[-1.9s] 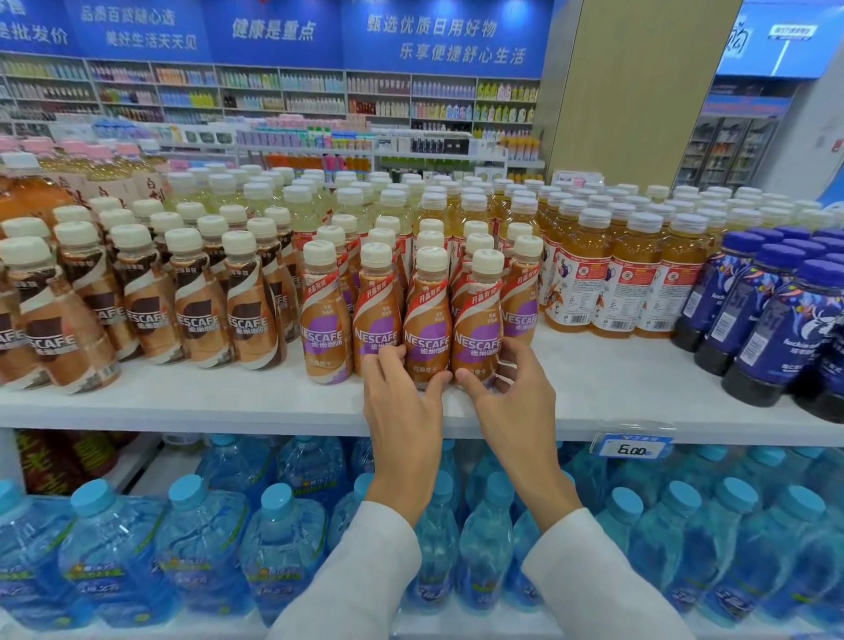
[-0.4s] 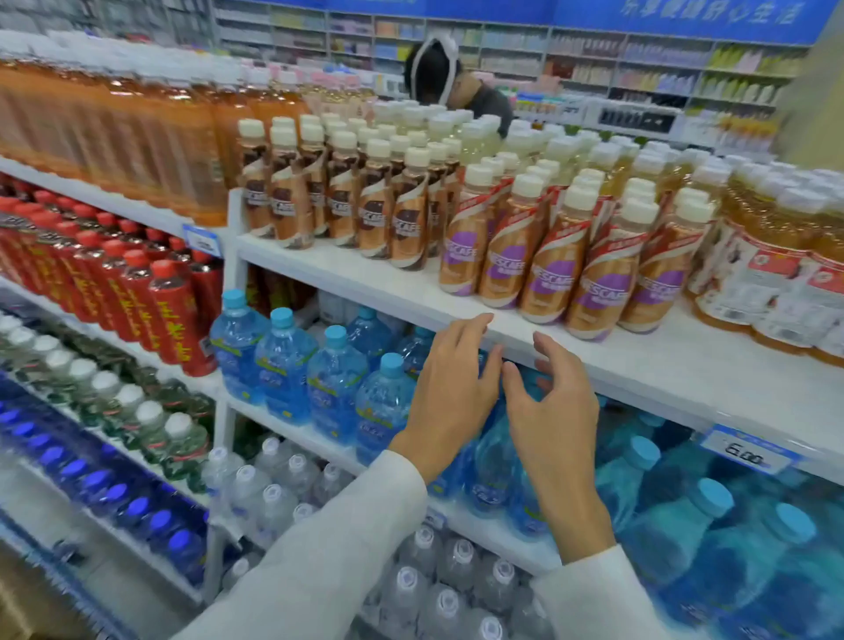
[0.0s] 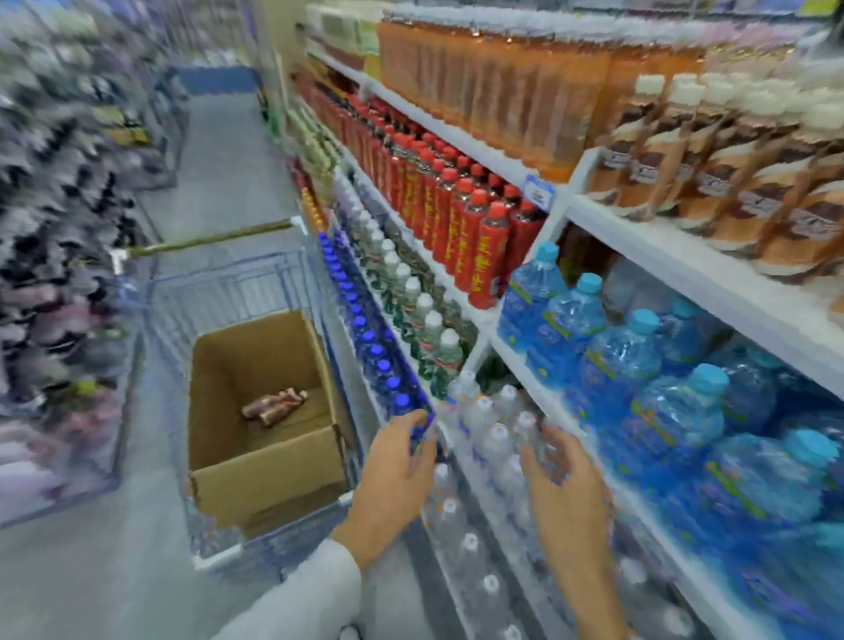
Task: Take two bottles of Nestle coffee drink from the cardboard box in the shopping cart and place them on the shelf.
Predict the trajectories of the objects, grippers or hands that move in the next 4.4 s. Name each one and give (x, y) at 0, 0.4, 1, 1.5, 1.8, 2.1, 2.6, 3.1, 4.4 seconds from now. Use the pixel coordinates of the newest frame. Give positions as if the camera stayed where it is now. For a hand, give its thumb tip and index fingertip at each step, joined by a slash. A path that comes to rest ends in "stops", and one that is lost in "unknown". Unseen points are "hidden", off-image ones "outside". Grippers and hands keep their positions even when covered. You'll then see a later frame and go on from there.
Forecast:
Nescafe coffee bottle with purple label: hidden hidden (206, 421) (250, 472) (261, 489) (264, 470) (222, 406) (197, 387) (519, 385)
Nescafe coffee bottle with purple label: (282, 409) (282, 409) (282, 409) (282, 409) (282, 409) (282, 409) (281, 409) (273, 403) (601, 456)
left hand: (423, 436)/(420, 419) (240, 437)/(236, 425) (202, 413)/(198, 409) (262, 476)/(254, 492) (279, 489)/(253, 497) (274, 457)/(267, 475) (237, 388)/(222, 412) (212, 369)/(197, 397) (523, 443)/(537, 416)
right hand: (513, 440)/(522, 425) (335, 430)/(345, 413) (278, 397)/(283, 388) (287, 406)/(292, 401) (286, 407)/(292, 404) (275, 394)/(282, 392) (254, 393)/(280, 408) (252, 392)/(256, 397) (544, 459)/(583, 442)

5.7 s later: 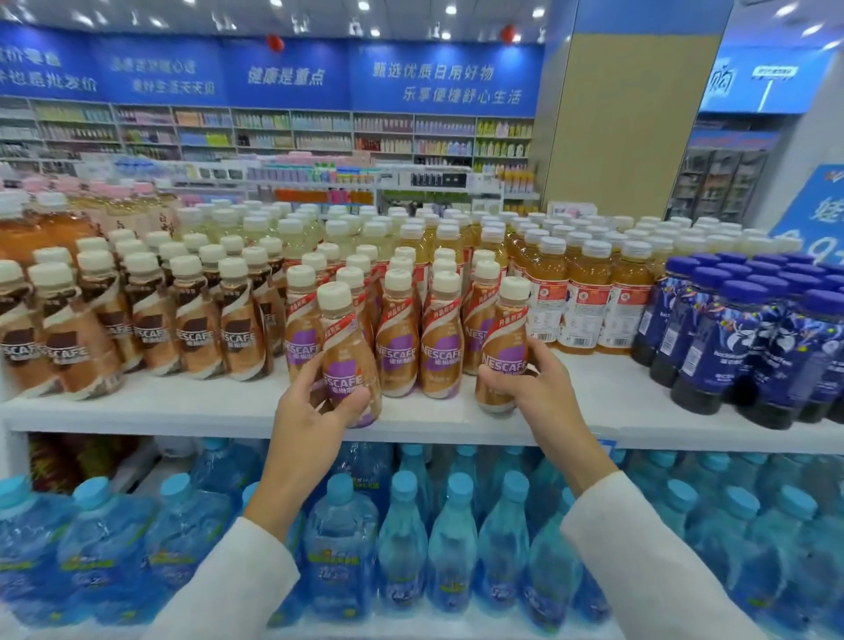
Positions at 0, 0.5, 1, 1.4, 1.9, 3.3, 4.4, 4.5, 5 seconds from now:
Nescafe coffee bottle with purple label: (348, 356) (330, 357) (288, 350) (290, 350) (291, 349) (294, 347) hidden hidden hidden
Nescafe coffee bottle with purple label: (504, 346) (490, 339) stops
left hand: (368, 389)/(343, 348) (342, 392)/(313, 353) (306, 382)/(276, 348) (313, 404)/(282, 356) (315, 402)/(281, 355) (316, 415)/(282, 371) unknown
right hand: (478, 367)/(504, 331) (468, 375)/(500, 339) (475, 370)/(505, 338) (476, 371)/(505, 339) (476, 371)/(504, 340) (483, 401)/(508, 367) outside outside outside

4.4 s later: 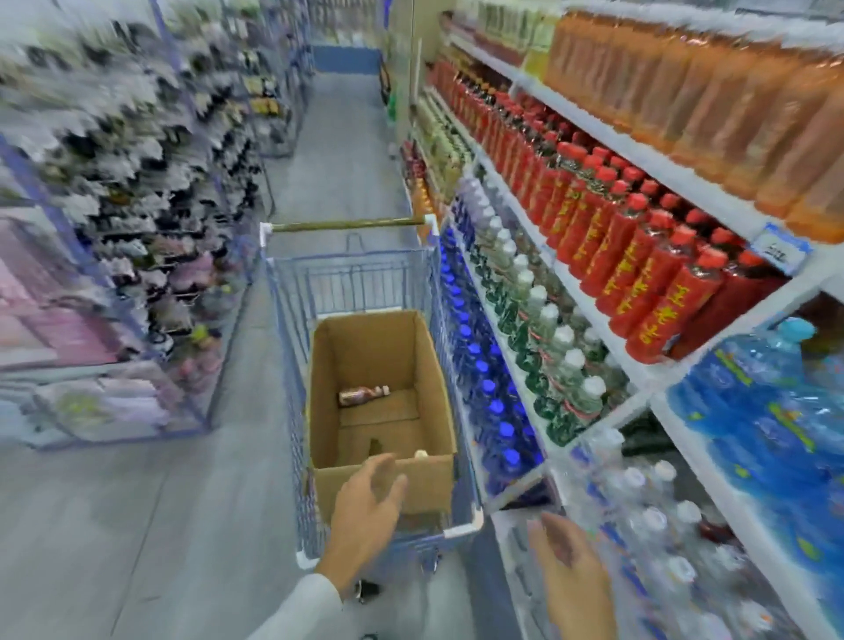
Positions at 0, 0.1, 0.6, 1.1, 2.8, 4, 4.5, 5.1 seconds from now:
Nescafe coffee bottle with purple label: hidden hidden (400, 486) (400, 486) (326, 388) (819, 617) hidden hidden
Nescafe coffee bottle with purple label: (361, 395) (361, 395) (361, 395) (361, 395) (359, 387) outside hidden hidden
left hand: (409, 473)/(404, 455) (373, 462)/(370, 448) (347, 419)/(344, 409) (396, 481)/(401, 476) (335, 376)/(325, 404) outside/(840, 611) unknown
right hand: (527, 529)/(531, 520) (482, 500)/(486, 491) (413, 422)/(415, 418) (416, 421)/(415, 415) (360, 377)/(356, 386) outside unknown

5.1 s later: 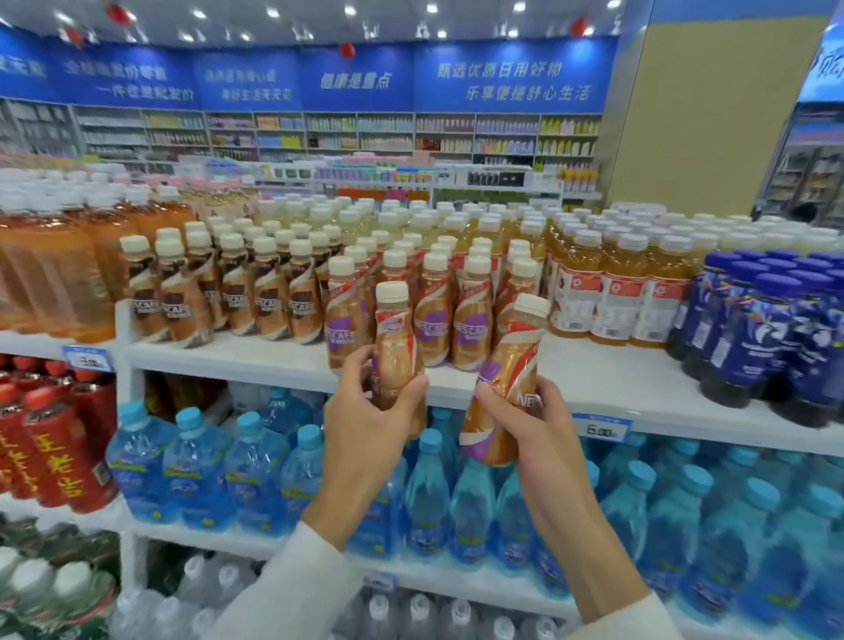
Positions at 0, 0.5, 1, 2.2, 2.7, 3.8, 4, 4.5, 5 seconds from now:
Nescafe coffee bottle with purple label: (397, 362) (399, 329) (396, 323) (395, 322) (392, 322) (386, 318) stops
Nescafe coffee bottle with purple label: (505, 383) (440, 329) (437, 324) (438, 323) (435, 324) (423, 322) stops
left hand: (424, 370)/(388, 342) (413, 349)/(377, 316) (416, 364)/(373, 319) (401, 378)/(374, 331) (408, 370)/(372, 331) (396, 373)/(369, 340) stops
right hand: (476, 388)/(493, 367) (423, 347)/(447, 316) (415, 360)/(460, 323) (427, 362)/(461, 334) (424, 364)/(459, 334) (416, 367)/(443, 334) (420, 366)/(444, 333) (409, 366)/(439, 332) (408, 364)/(443, 333)

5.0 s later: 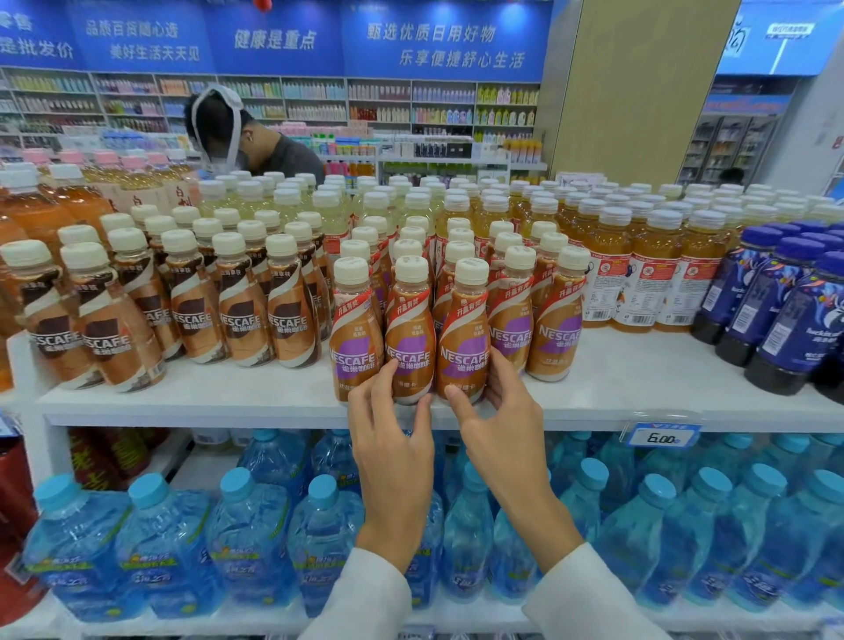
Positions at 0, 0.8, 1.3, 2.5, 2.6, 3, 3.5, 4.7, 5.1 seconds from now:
left hand: (429, 397)/(394, 361) (375, 365)/(341, 319) (372, 362)/(349, 312) (421, 389)/(350, 311) (420, 388)/(351, 311) (411, 383)/(342, 333) (550, 352)/(526, 332) (529, 354)/(491, 317) (528, 353)/(489, 321)
right hand: (445, 387)/(480, 343) (412, 379)/(478, 338) (419, 373)/(481, 330) (435, 376)/(488, 343) (434, 376)/(487, 341) (512, 392)/(536, 360) (553, 353)/(572, 326) (549, 352)/(566, 327) (548, 351)/(564, 325)

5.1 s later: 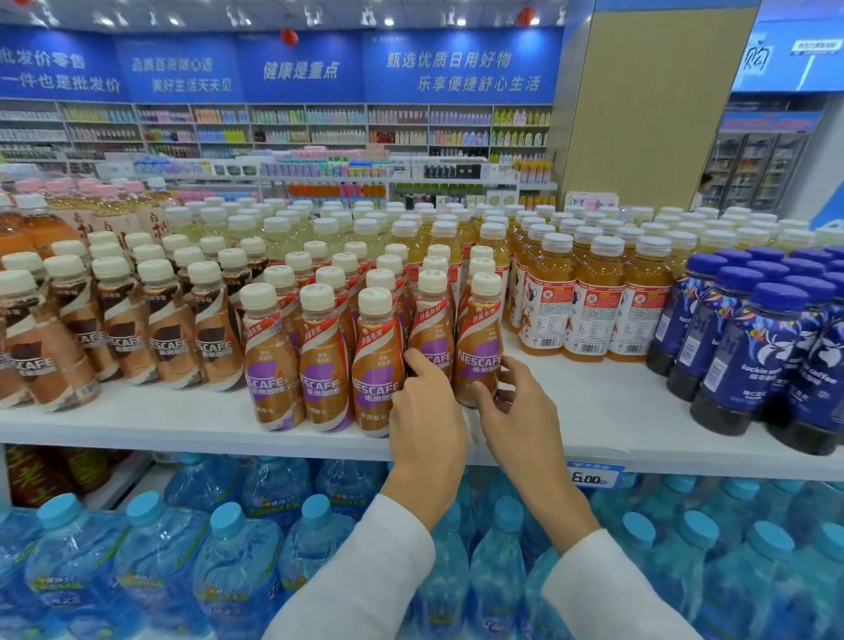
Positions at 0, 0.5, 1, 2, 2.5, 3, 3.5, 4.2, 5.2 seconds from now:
left hand: (446, 383)/(408, 349) (444, 428)/(424, 403) outside unknown
right hand: (471, 381)/(495, 353) (464, 452)/(473, 414) outside outside outside outside outside outside outside

